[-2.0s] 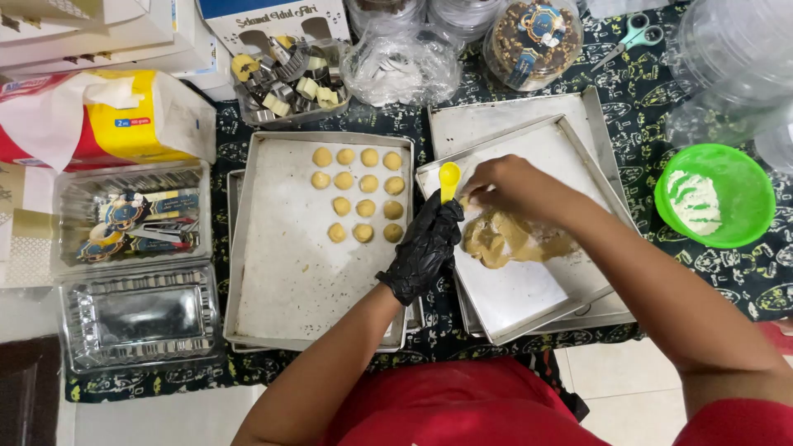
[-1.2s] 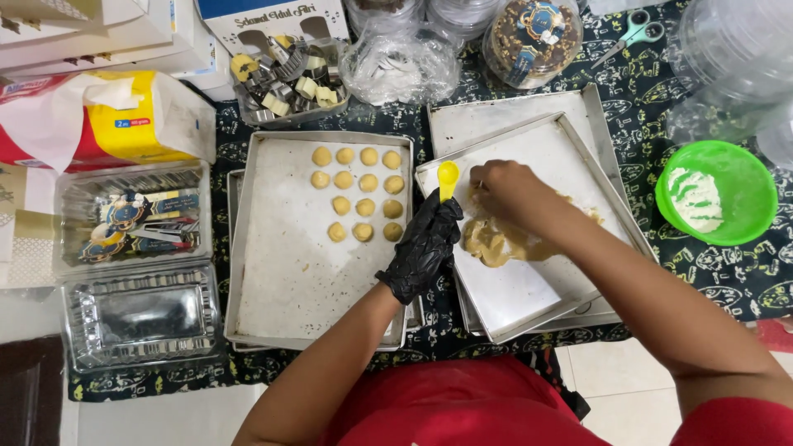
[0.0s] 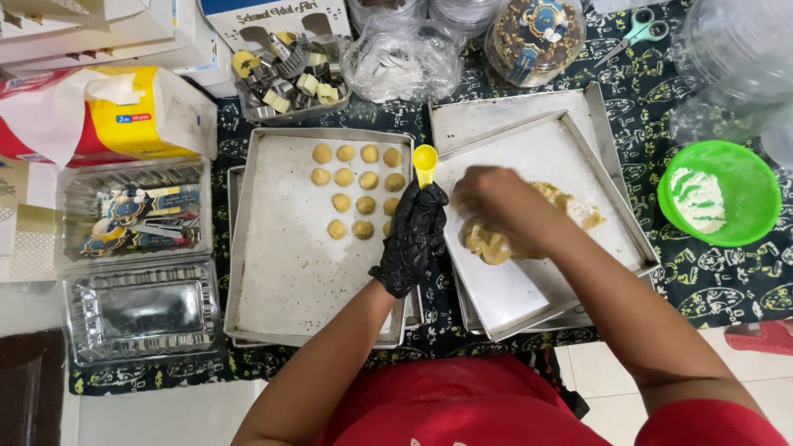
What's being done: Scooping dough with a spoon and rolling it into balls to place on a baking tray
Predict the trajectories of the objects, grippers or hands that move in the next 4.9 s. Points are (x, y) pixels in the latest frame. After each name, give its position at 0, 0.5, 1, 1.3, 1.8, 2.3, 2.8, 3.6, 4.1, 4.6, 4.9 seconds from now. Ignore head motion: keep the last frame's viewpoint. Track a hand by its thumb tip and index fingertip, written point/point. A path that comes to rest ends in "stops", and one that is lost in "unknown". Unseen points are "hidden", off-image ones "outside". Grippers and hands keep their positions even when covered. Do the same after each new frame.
yellow measuring spoon: (424, 165) (442, 168) (458, 177) stops
small dough ball: hidden (492, 161) (493, 160) (500, 157) (485, 157) hidden hidden (480, 165) (469, 173) stops
left hand: (435, 200)/(449, 203) (445, 200)/(458, 210) (460, 192)/(470, 212) (456, 193)/(474, 210) (455, 190)/(476, 204) (459, 187)/(473, 205) (459, 183)/(473, 200) (462, 189)/(475, 205) stops
right hand: (470, 220)/(460, 211) (496, 175)/(478, 151) (495, 171)/(477, 157) (500, 155)/(491, 151) (488, 169)/(481, 139) (474, 174)/(461, 157) (475, 175)/(469, 173) (490, 173)/(486, 155) (479, 179)/(478, 164) (516, 196)/(502, 180) (506, 189)/(509, 183)

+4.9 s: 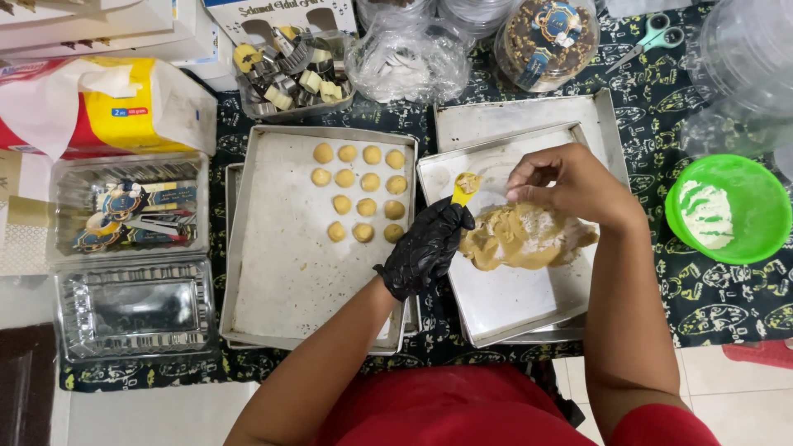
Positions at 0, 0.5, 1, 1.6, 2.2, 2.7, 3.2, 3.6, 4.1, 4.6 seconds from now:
right hand: (508, 201)/(512, 196) (501, 206)/(507, 196) (503, 187)/(503, 190) (505, 185)/(510, 200) (477, 190)/(475, 184) (473, 194)/(462, 180) (497, 171)/(479, 171) (499, 181)/(491, 177) (505, 181)/(505, 175) (480, 190)/(477, 184)

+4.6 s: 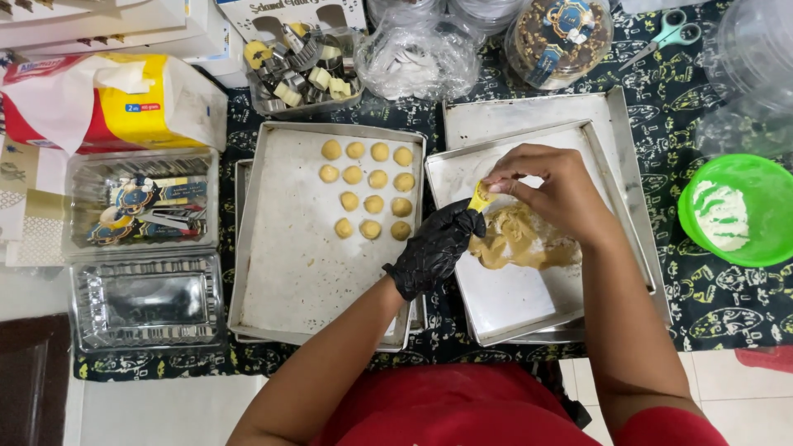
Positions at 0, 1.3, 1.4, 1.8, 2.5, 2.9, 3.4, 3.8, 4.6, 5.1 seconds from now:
left hand: (477, 202)/(483, 208) (482, 203)/(487, 207) (482, 203)/(487, 206) (482, 203)/(487, 206) (478, 199)/(482, 201) (479, 205)/(483, 206) (484, 223)/(484, 209) (475, 222)/(476, 208) (467, 214)/(471, 201) (467, 219)/(473, 208)
right hand: (486, 188)/(483, 182) (482, 190)/(474, 183) (484, 181)/(472, 185) (495, 177)/(481, 166) (488, 204)/(483, 199) (525, 184)/(516, 183) (498, 178)/(492, 164) (498, 187)/(494, 177) (525, 183)/(475, 178) (485, 192)/(472, 173)

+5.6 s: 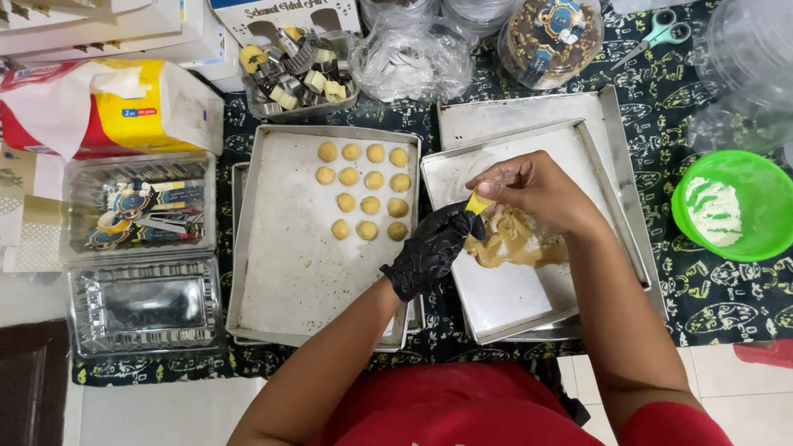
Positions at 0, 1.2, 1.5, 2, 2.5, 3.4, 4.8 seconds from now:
yellow measuring spoon: (478, 201) (479, 198) (478, 199) (482, 201) (465, 192) stops
left hand: (463, 221)/(471, 211) (456, 219)/(472, 212) (457, 216)/(474, 210) (482, 234)/(480, 215) (474, 225)/(480, 203) (460, 211)/(475, 203) (475, 212)/(470, 197)
right hand: (477, 190)/(471, 185) (476, 199)/(471, 176) (484, 208)/(478, 178) (485, 204)/(482, 184) (473, 185)/(473, 172) (479, 194)/(467, 168) (471, 191)/(466, 175)

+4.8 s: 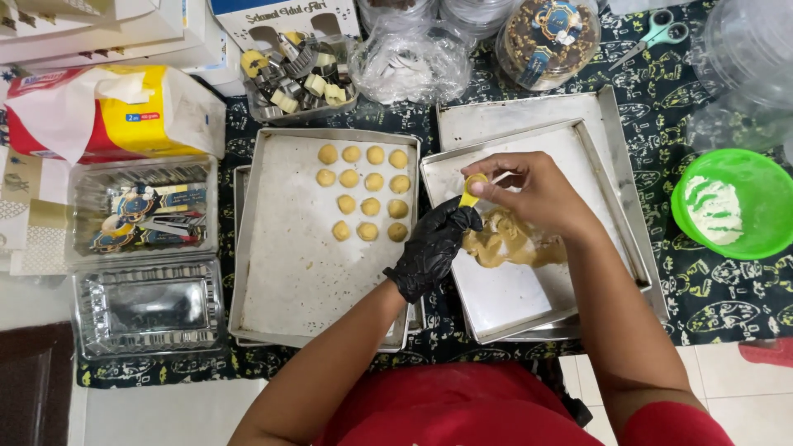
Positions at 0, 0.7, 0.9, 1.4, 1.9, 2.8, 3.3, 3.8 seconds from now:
yellow measuring spoon: (471, 193) (478, 195) (478, 196) (470, 197) (458, 176) (216, 170) (329, 154) (463, 167)
small dough ball: (476, 185) (482, 189) (482, 189) (475, 187) (483, 149) hidden hidden (330, 200)
left hand: (475, 211)/(470, 197) (463, 203)/(466, 191) (456, 200)/(462, 190) (439, 192)/(456, 184) (408, 179)/(434, 174) (228, 202)/(259, 193) (306, 191)/(339, 186) (416, 189)/(439, 178)
right hand: (470, 190)/(465, 174) (472, 180)/(461, 181) (480, 170)/(466, 180) (474, 197)/(469, 175) (480, 158)/(483, 140) (324, 199)/(325, 204) (480, 178)/(465, 174) (506, 200)/(500, 204)

